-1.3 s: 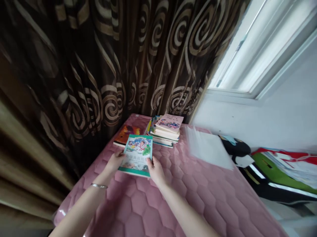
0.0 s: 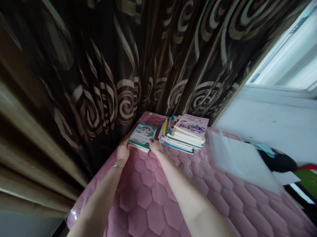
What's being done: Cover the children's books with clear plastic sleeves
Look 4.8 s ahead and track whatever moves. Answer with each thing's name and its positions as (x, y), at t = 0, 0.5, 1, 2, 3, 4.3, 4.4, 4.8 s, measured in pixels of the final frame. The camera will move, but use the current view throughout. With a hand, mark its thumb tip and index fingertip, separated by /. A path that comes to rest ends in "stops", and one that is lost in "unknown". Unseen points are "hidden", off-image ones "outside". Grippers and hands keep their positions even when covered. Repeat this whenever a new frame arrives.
clear plastic book sleeve: hidden hidden hidden hidden hidden (260, 161) (260, 161) (248, 157)
left hand: (128, 145)/(130, 138) (127, 144)/(128, 138) (127, 144)/(128, 137) (151, 147)/(149, 139) (149, 146)/(148, 140) (173, 177)/(168, 165) stops
right hand: (150, 138)/(150, 142) (149, 139)/(150, 139) (148, 142)/(150, 138) (178, 193)/(172, 180) (178, 193)/(173, 180) (206, 179)/(198, 176) (225, 172)/(219, 169) (240, 166)/(238, 164)

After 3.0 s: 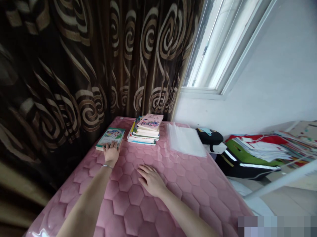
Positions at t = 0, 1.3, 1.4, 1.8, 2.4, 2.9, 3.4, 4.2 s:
clear plastic book sleeve: hidden (185, 139) (185, 139) (185, 139) (185, 140) (177, 169) (151, 182) (148, 180)
left hand: (118, 148)/(117, 142) (138, 168)/(134, 159) (137, 168)/(134, 159) (137, 168)/(134, 159) (136, 167)/(133, 159) (135, 166)/(133, 159) (134, 166)/(135, 160) (134, 177)/(135, 165)
right hand: (140, 178)/(136, 170) (157, 161)/(153, 161) (170, 153)/(168, 152) (184, 147)/(184, 146) (190, 145)/(192, 150) (167, 182)/(167, 183) (166, 175)/(166, 173) (160, 177)/(164, 170)

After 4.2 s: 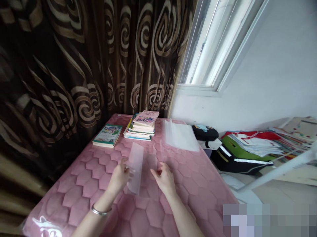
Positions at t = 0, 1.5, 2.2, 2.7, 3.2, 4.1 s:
clear plastic book sleeve: (142, 172) (159, 183) (150, 174) stops
left hand: (128, 170)/(129, 159) (158, 193)/(158, 177) (119, 159)/(120, 159) (120, 163)/(121, 160) stops
right hand: (154, 169)/(158, 163) (171, 176)/(168, 174) (163, 152)/(162, 154) (152, 121)/(154, 125) (151, 119)/(154, 118) unknown

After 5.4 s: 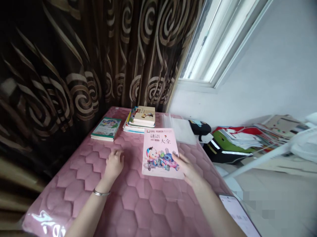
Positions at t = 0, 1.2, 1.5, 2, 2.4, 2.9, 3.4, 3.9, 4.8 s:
pink cartoon book: (161, 153) (162, 171) stops
left hand: (123, 155)/(125, 152) (149, 172)/(149, 161) stops
right hand: (171, 153)/(168, 150) (170, 160)/(168, 160) (170, 160)/(169, 163) (170, 160)/(169, 161) stops

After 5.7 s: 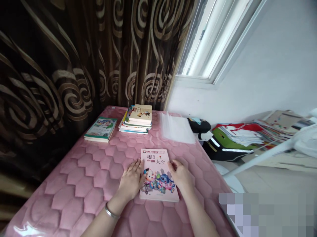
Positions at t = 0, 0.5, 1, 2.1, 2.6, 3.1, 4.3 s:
pink cartoon book: (158, 174) (158, 173) (158, 174) (145, 178) (144, 181) (147, 186) (148, 185)
left hand: (145, 174)/(143, 161) (145, 174)/(144, 161) (144, 174)/(144, 162) (148, 164)/(153, 158) (150, 167)/(156, 162) (153, 172)/(158, 166) (140, 214)/(146, 180)

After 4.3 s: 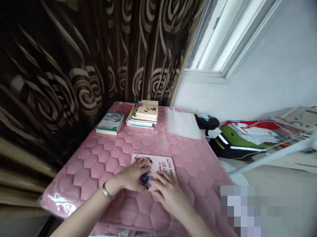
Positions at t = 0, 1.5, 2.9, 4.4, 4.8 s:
clear plastic book sleeve: (152, 146) (152, 146) (152, 146) (151, 140) (151, 139)
left hand: (146, 195)/(151, 168) (143, 197)/(153, 170) (138, 155)/(134, 159) (137, 144)/(136, 138) (141, 147)/(140, 139)
right hand: (155, 193)/(149, 181) (157, 189)/(150, 180) (157, 157)/(154, 156) (142, 157)/(141, 149) (142, 157)/(140, 150)

